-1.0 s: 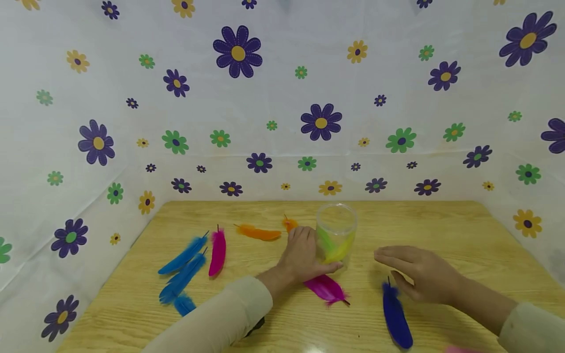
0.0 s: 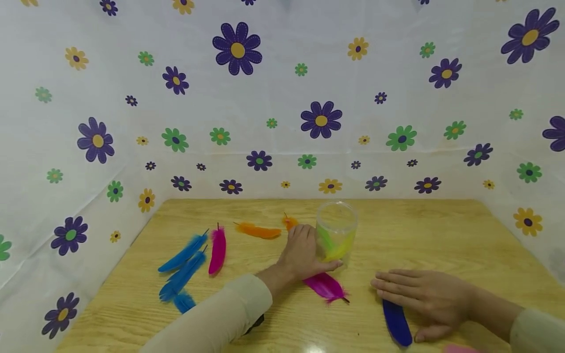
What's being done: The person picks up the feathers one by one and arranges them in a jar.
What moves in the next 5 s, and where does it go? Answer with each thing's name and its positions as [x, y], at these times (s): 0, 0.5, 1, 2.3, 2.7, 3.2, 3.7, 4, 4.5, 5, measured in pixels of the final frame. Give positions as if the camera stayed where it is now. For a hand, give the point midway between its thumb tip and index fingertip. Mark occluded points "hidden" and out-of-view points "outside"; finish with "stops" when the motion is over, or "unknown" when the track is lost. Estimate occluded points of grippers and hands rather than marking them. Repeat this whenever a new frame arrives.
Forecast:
dark blue feather: [395, 317] [384, 310] [373, 309] [378, 290] [377, 289] [374, 283] [369, 266] [369, 253] [370, 232] [375, 222]
right hand: [378, 305] [365, 299] [353, 298] [366, 280] [363, 280] [362, 272] [354, 259] [350, 248] [352, 236] [352, 213]

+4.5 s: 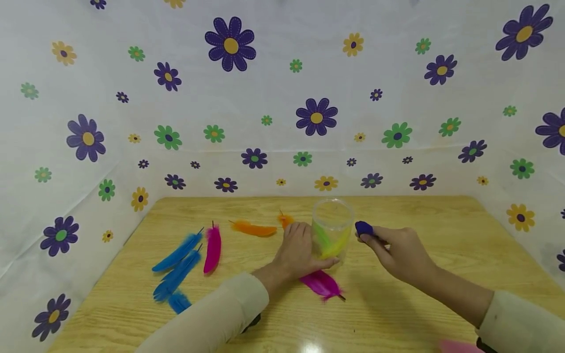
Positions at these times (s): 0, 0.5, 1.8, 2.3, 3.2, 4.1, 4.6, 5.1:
dark blue feather: [365, 229] [371, 219] [351, 188] [350, 192] [328, 224] stops
right hand: [348, 234] [347, 212] [336, 175] [335, 178] [336, 182] [355, 197] [364, 216] [366, 237]

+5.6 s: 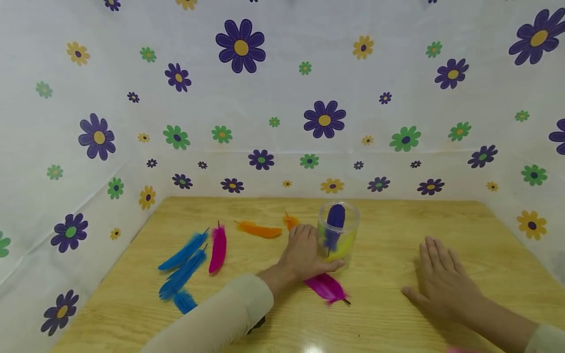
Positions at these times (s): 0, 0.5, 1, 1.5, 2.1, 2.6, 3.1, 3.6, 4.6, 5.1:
yellow feather: [448, 294] [448, 294] [438, 286] hidden hidden hidden [419, 274] [409, 267] [399, 249] [394, 232]
right hand: [394, 259] [416, 265] [417, 269] [418, 276] [414, 270] [404, 257] [389, 247] [381, 240] [377, 220] [372, 204]

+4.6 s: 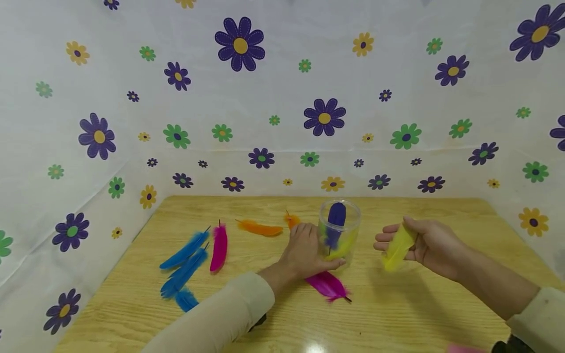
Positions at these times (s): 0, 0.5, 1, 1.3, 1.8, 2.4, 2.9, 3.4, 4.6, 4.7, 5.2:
yellow feather: [399, 247] [393, 230] [377, 196] [362, 191] [340, 241] stops
right hand: [377, 218] [372, 202] [361, 172] [349, 169] [328, 183] [334, 185] [347, 196] [362, 221] [376, 314] [371, 309] [411, 332]

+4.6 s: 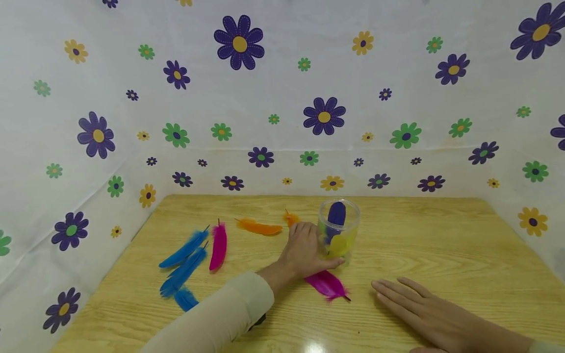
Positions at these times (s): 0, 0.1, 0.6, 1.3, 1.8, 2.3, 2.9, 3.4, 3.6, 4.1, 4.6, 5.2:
light pink feather: hidden hidden hidden hidden hidden [382, 304] [380, 289] [377, 277] [378, 265] [377, 259] [386, 276] [385, 263]
right hand: [375, 313] [370, 308] [411, 331] [406, 298] [347, 277] [360, 286] [369, 278] [368, 272] [366, 264] [360, 257] [359, 242] [361, 231]

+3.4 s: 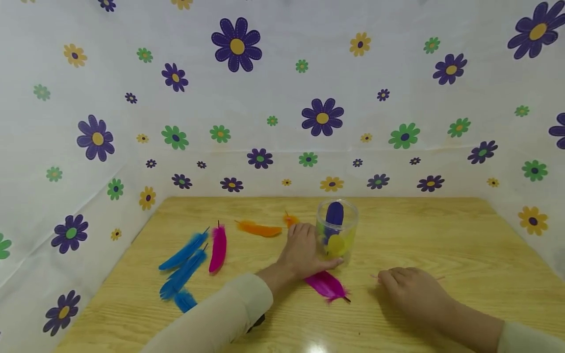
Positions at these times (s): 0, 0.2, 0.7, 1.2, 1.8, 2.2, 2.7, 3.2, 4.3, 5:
light pink feather: [376, 277] [377, 265] [376, 260] [385, 277] [383, 264] [382, 248] [372, 214] [360, 185] [329, 228] [329, 228]
right hand: [367, 273] [365, 265] [359, 258] [359, 243] [360, 231] [357, 216] [352, 184] [350, 154] [333, 173] [345, 189]

